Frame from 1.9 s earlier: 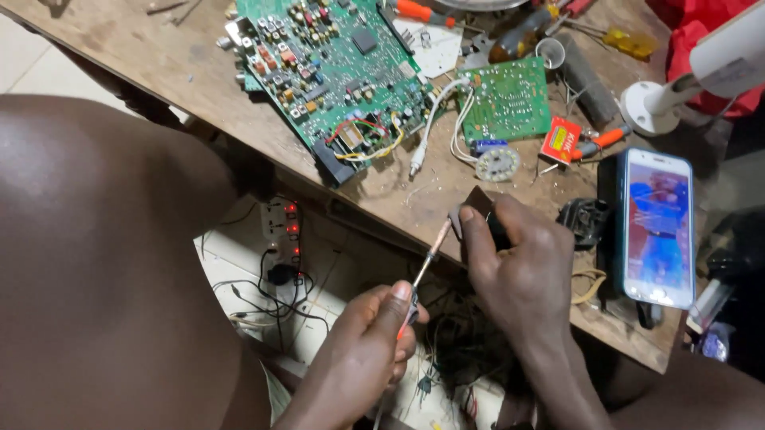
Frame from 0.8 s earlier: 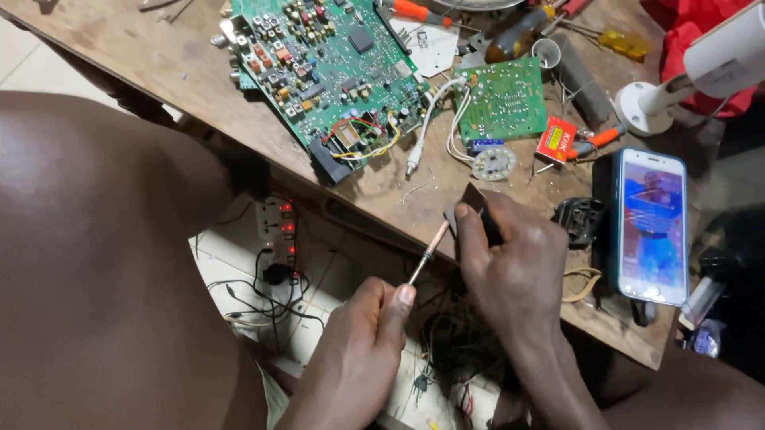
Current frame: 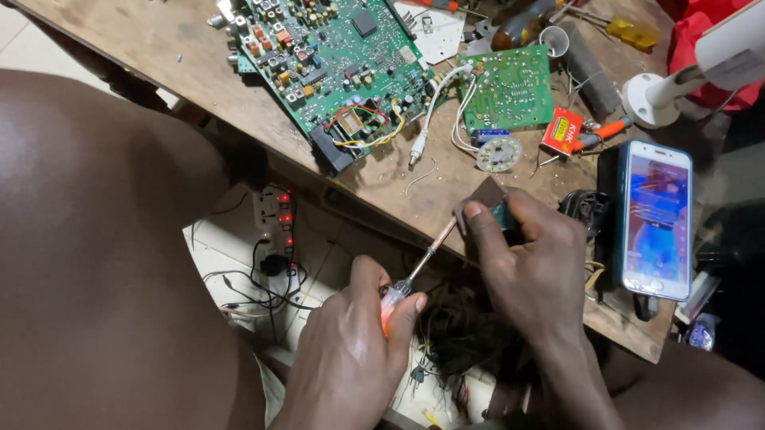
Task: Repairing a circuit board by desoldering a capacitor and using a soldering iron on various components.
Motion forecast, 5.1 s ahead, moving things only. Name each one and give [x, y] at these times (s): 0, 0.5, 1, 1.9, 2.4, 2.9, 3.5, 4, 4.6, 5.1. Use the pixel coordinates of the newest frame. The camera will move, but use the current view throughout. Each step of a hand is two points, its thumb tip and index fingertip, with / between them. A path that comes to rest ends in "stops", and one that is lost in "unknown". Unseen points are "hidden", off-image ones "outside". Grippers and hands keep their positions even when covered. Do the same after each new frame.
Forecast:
soldering iron with translucent orange handle: [400, 289] [398, 289] [399, 287] [404, 285] [401, 292] [405, 288] [412, 295] [414, 294] [416, 290] [413, 286]
folded brown and green sandpaper: [485, 203] [485, 195] [486, 210] [477, 207] [465, 232] [475, 210] [475, 214] [465, 229] [466, 226] [462, 221]
left hand: [411, 302]/[379, 290] [408, 300]/[373, 294] [407, 297]/[373, 297] [415, 297]/[377, 299] [417, 300]/[386, 301] [416, 296]/[387, 308] [416, 289]/[411, 331] [402, 277]/[421, 323] [394, 269]/[427, 322] [392, 271]/[418, 305]
right hand: [478, 213]/[494, 234] [479, 201]/[483, 208] [477, 223]/[495, 246] [468, 219]/[487, 238] [458, 240]/[471, 246] [466, 224]/[471, 206] [467, 227]/[469, 212] [458, 239]/[460, 220] [464, 234]/[467, 214] [459, 234]/[459, 216]

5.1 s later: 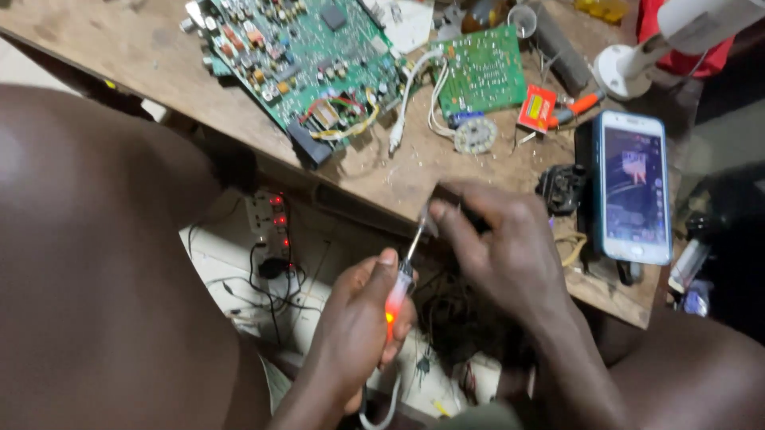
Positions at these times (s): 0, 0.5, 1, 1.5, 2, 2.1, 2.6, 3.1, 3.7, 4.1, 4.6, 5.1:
soldering iron with translucent orange handle: [405, 270] [406, 273] [405, 275] [403, 274] [400, 271] [400, 272] [411, 273] [416, 272] [420, 280] [405, 276] [401, 284] [399, 288]
folded brown and green sandpaper: [446, 202] [448, 196] [443, 212] [455, 196] [462, 212] [476, 205] [512, 192] [581, 195] [538, 186] [514, 174] [490, 184] [482, 186]
left hand: [384, 256]/[411, 288] [395, 257]/[403, 294] [388, 257]/[415, 293] [380, 255]/[415, 292] [376, 250]/[414, 289] [378, 250]/[415, 289] [400, 266]/[418, 287] [423, 287]/[408, 278] [429, 308]/[407, 280] [410, 292]/[413, 290] [395, 282]/[410, 312] [400, 288]/[404, 313]
right hand: [443, 214]/[443, 198] [442, 210]/[443, 192] [443, 221]/[445, 200] [446, 210]/[445, 194] [453, 223]/[464, 231] [465, 218]/[468, 219] [512, 201]/[505, 178] [600, 197]/[566, 148] [520, 207]/[543, 168] [502, 193]/[518, 139] [483, 190]/[481, 158] [473, 182]/[472, 168]

